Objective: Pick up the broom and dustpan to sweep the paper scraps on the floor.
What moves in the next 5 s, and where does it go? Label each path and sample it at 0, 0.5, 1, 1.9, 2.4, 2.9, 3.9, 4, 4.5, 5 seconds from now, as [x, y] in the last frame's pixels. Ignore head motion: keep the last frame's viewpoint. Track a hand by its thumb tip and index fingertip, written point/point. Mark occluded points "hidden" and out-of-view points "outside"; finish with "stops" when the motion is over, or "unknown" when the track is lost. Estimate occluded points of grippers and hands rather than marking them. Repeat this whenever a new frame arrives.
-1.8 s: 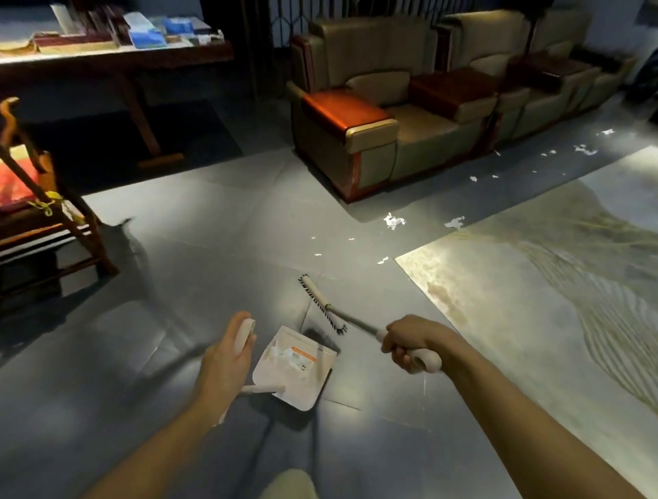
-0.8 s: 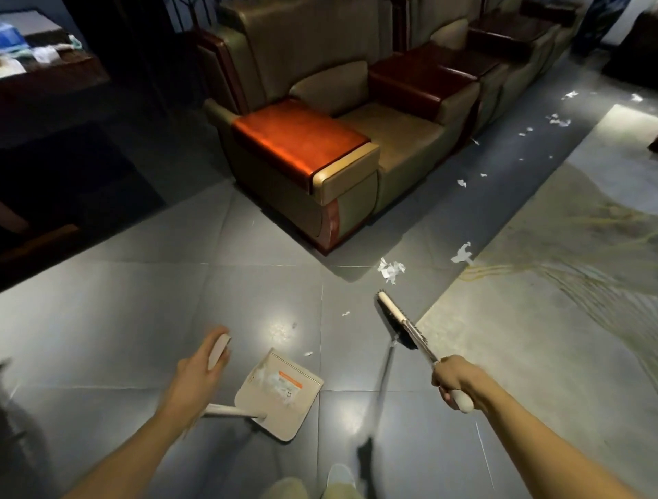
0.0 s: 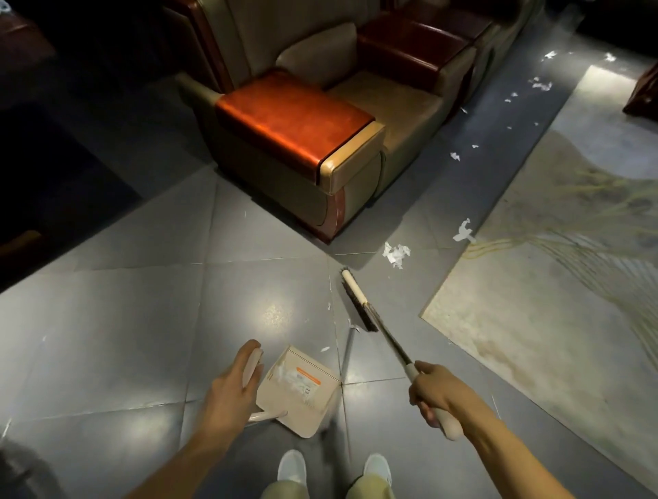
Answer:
large crumpled white paper scrap: [396, 254] [396, 254] [396, 254] [396, 254] [396, 254] [394, 251] [379, 255] [381, 251] [402, 241] [408, 240]
long torn white paper scrap: [464, 231] [464, 231] [464, 231] [464, 231] [464, 231] [464, 231] [464, 231] [464, 231] [516, 150] [488, 141]
left hand: [261, 361]/[257, 341] [261, 343]/[262, 327] [256, 335]/[256, 319] [369, 187]/[366, 176] [395, 159]/[401, 144] [394, 157]/[396, 149] [411, 145]/[416, 135] [417, 143]/[424, 132] [460, 131]/[469, 117] [478, 121]/[480, 113]
right hand: [417, 394]/[406, 374] [383, 382]/[380, 359] [383, 406]/[381, 404] [484, 246]/[471, 244] [462, 212]/[457, 216] [459, 213]/[455, 212] [517, 191]/[503, 196] [529, 187]/[519, 191] [553, 185]/[548, 179] [525, 168]/[525, 164]

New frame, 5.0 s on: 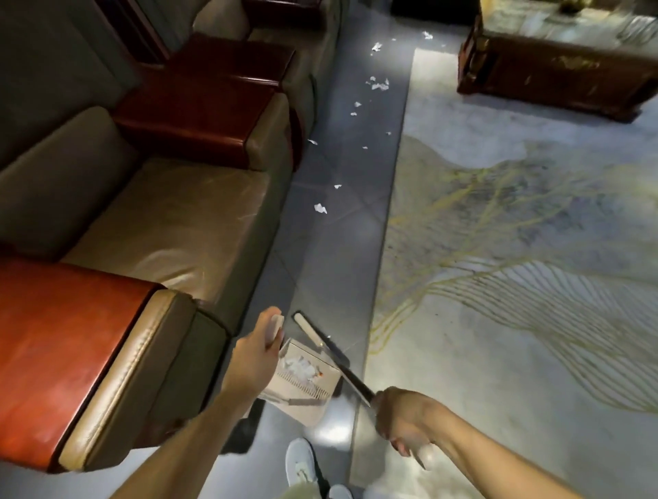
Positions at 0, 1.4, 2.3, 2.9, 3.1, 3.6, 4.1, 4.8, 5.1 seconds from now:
large crumpled white paper scrap: [298, 368] [481, 326] outside outside outside hidden hidden hidden hidden
long torn white paper scrap: [307, 368] [502, 348] outside outside outside hidden hidden hidden hidden
left hand: [280, 328]/[278, 311] [521, 361]/[549, 358] unknown
right hand: [379, 425]/[377, 416] outside unknown

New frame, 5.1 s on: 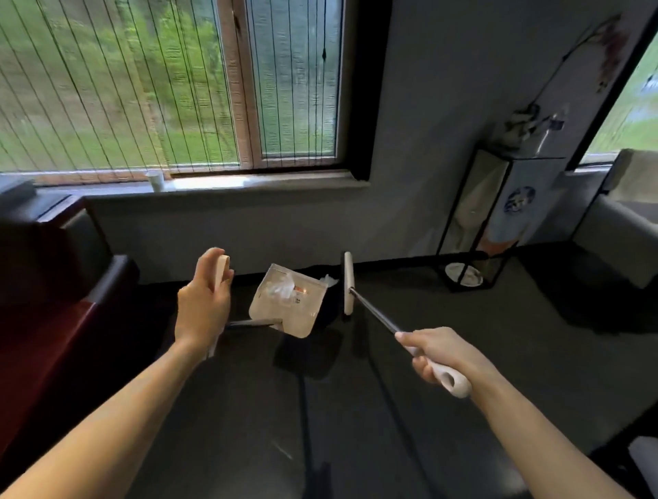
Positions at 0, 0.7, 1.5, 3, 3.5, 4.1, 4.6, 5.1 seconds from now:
large crumpled white paper scrap: [282, 288] [315, 243] [324, 259] [319, 280] [319, 280] hidden hidden hidden
long torn white paper scrap: [287, 287] [316, 253] [339, 265] [344, 281] [344, 281] hidden hidden hidden
left hand: [227, 272]/[222, 254] [320, 243]/[337, 229] [339, 264]/[319, 257] [260, 232]/[242, 203] [156, 487]/[124, 456] unknown
right hand: [395, 337]/[397, 346] [404, 235]/[406, 246] [401, 232]/[405, 245] [381, 263]/[379, 261] [369, 410]/[350, 385] unknown

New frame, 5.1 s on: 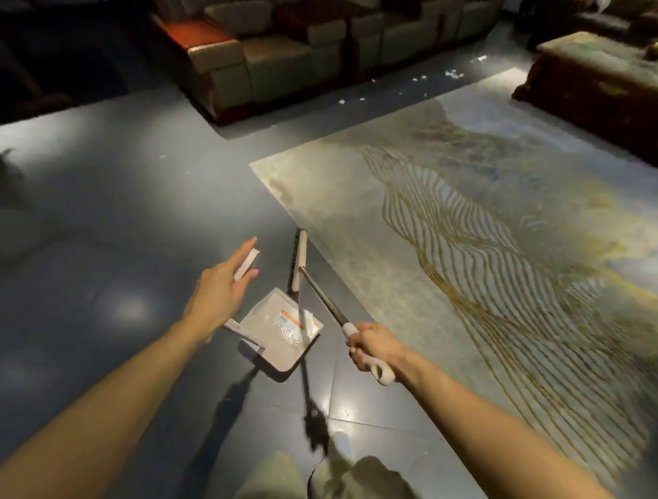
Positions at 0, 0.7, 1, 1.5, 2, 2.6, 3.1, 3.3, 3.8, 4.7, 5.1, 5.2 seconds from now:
left hand: [255, 269]/[253, 236] [305, 255]/[314, 231] [339, 260]/[350, 239] [371, 265]/[386, 248] [374, 261]/[390, 245] [345, 250]/[356, 231] [243, 193]/[248, 176] [207, 166]/[208, 151] [185, 93]/[181, 82] [120, 58]/[117, 55] [89, 50]/[85, 44] [83, 51]/[80, 46]
right hand: [354, 349]/[346, 343] [386, 353]/[381, 348] [402, 347]/[398, 349] [438, 341]/[431, 341] [466, 343]/[455, 340] [391, 312]/[383, 303] [308, 222]/[301, 214] [274, 182]/[269, 175] [248, 98]/[246, 97] [178, 53]/[174, 51] [159, 46]/[153, 41] [151, 47]/[145, 43]

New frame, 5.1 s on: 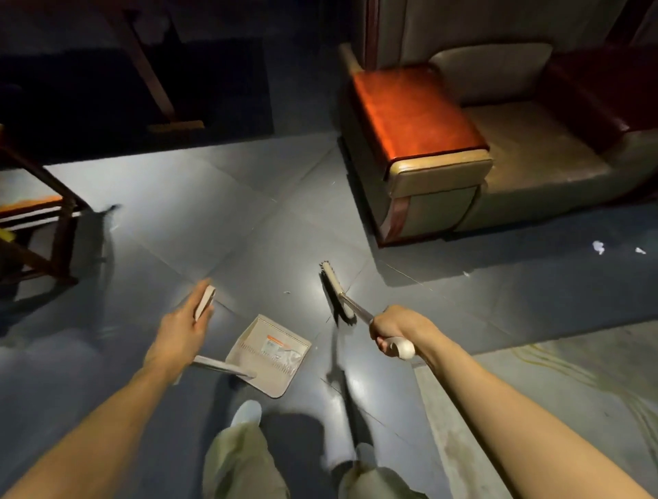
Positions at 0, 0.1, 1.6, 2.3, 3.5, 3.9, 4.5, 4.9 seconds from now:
left hand: [210, 305]/[208, 278] [201, 285]/[200, 262] [159, 291]/[180, 275] [266, 256]/[283, 237] [507, 154]/[515, 145] [554, 148]/[561, 142] outside outside
right hand: [385, 333]/[379, 335] [361, 318]/[353, 321] [135, 438]/[175, 426] [276, 410]/[294, 395] [531, 243]/[525, 237] [634, 218]/[627, 207] outside outside

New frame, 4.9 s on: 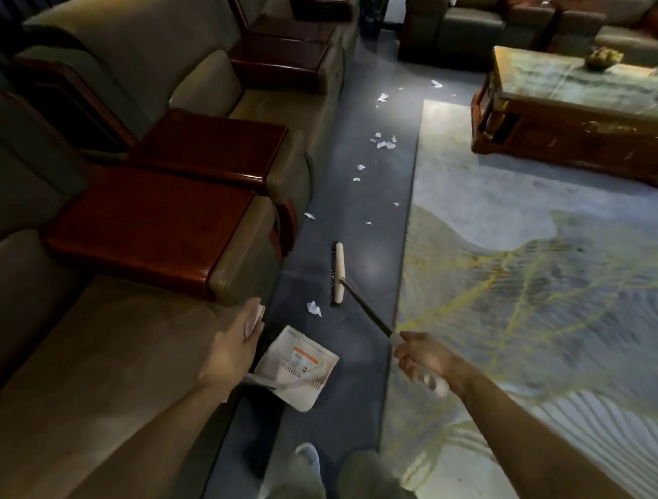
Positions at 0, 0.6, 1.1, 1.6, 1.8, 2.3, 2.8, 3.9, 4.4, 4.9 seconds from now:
small crumpled white paper scrap: [314, 309] [314, 309] [311, 270] hidden hidden hidden hidden hidden hidden hidden
tiny white paper scrap: [336, 277] [336, 277] [320, 267] hidden hidden hidden hidden hidden hidden hidden
narrow white paper scrap: [309, 216] [309, 216] [309, 216] [309, 216] [309, 216] [309, 216] [333, 150] [333, 143] stops
left hand: [259, 321]/[254, 296] [270, 261]/[264, 247] [278, 253]/[274, 239] [291, 207]/[285, 192] [301, 177]/[294, 168] [304, 148]/[297, 143] [305, 142]/[305, 133] [322, 134]/[320, 127] [307, 138]/[302, 131] [319, 139]/[316, 132]
right hand: [405, 357]/[400, 349] [388, 254]/[386, 249] [383, 261]/[380, 255] [395, 205]/[394, 195] [389, 175]/[389, 179] [360, 156]/[360, 161] [390, 153]/[389, 160] [381, 142]/[383, 130] [372, 157]/[372, 163] [399, 135]/[395, 145]

